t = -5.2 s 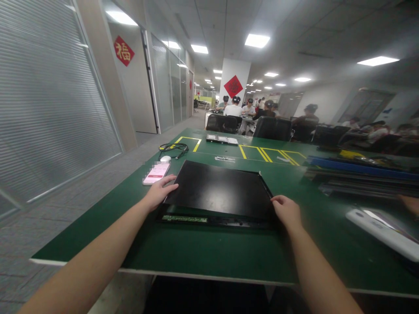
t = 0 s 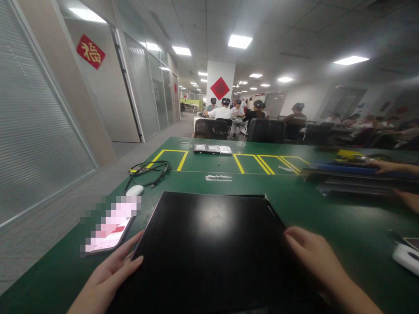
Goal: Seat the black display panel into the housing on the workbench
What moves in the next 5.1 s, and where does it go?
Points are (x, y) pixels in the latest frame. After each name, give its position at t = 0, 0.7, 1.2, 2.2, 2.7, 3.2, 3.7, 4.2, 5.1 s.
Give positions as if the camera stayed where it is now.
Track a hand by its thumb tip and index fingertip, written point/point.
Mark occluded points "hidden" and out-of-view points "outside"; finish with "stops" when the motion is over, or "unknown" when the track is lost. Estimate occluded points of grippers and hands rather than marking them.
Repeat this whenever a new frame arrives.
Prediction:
left hand: (140, 250)/(140, 233) (142, 250)/(146, 230) (139, 251)/(144, 233) (142, 261)/(148, 244) (146, 287)/(160, 255) outside/(170, 291) outside/(163, 300) outside/(161, 308) outside/(163, 313)

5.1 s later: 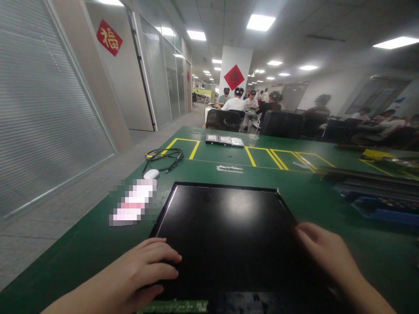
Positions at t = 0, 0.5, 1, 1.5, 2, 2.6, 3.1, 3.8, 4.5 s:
left hand: (155, 279)/(179, 280) (158, 241)/(163, 226) (150, 237)/(163, 226) (148, 238)/(163, 226) (152, 238)/(163, 225) (152, 230)/(164, 216) (156, 228)/(159, 214) (160, 228)/(157, 214) (161, 232)/(163, 215)

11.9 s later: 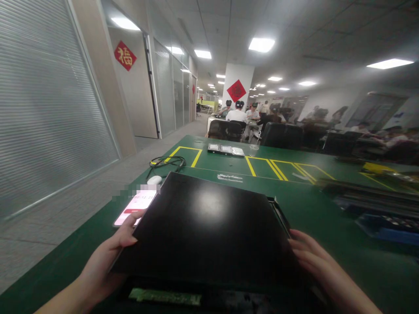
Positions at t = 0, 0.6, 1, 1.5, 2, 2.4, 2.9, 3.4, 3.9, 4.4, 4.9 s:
black display panel: (213, 222) (215, 223) (216, 223) (221, 229) stops
left hand: (143, 238)/(149, 210) (145, 236)/(150, 210) (149, 239)/(150, 212) (163, 234)/(161, 214) (172, 240)/(165, 216) (173, 237)/(166, 217) (173, 236)/(166, 218) (165, 227)/(163, 214) (167, 231)/(165, 214) stops
right hand: (294, 247)/(289, 232) (297, 244)/(294, 231) (296, 242)/(293, 232) (298, 242)/(297, 236) (299, 242)/(298, 239) (298, 242)/(297, 239) (298, 242)/(298, 240) (297, 244)/(296, 242) (297, 244)/(294, 246) stops

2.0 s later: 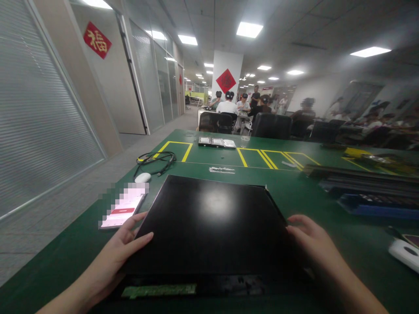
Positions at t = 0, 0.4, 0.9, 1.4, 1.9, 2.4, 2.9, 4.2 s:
left hand: (161, 236)/(153, 212) (162, 233)/(155, 214) (161, 232)/(155, 215) (153, 224)/(152, 210) (155, 228)/(154, 211) stops
right hand: (287, 225)/(287, 222) (287, 225)/(286, 223) (287, 225)/(287, 224) (286, 227)/(285, 225) (286, 227)/(284, 229) (287, 227)/(282, 230) stops

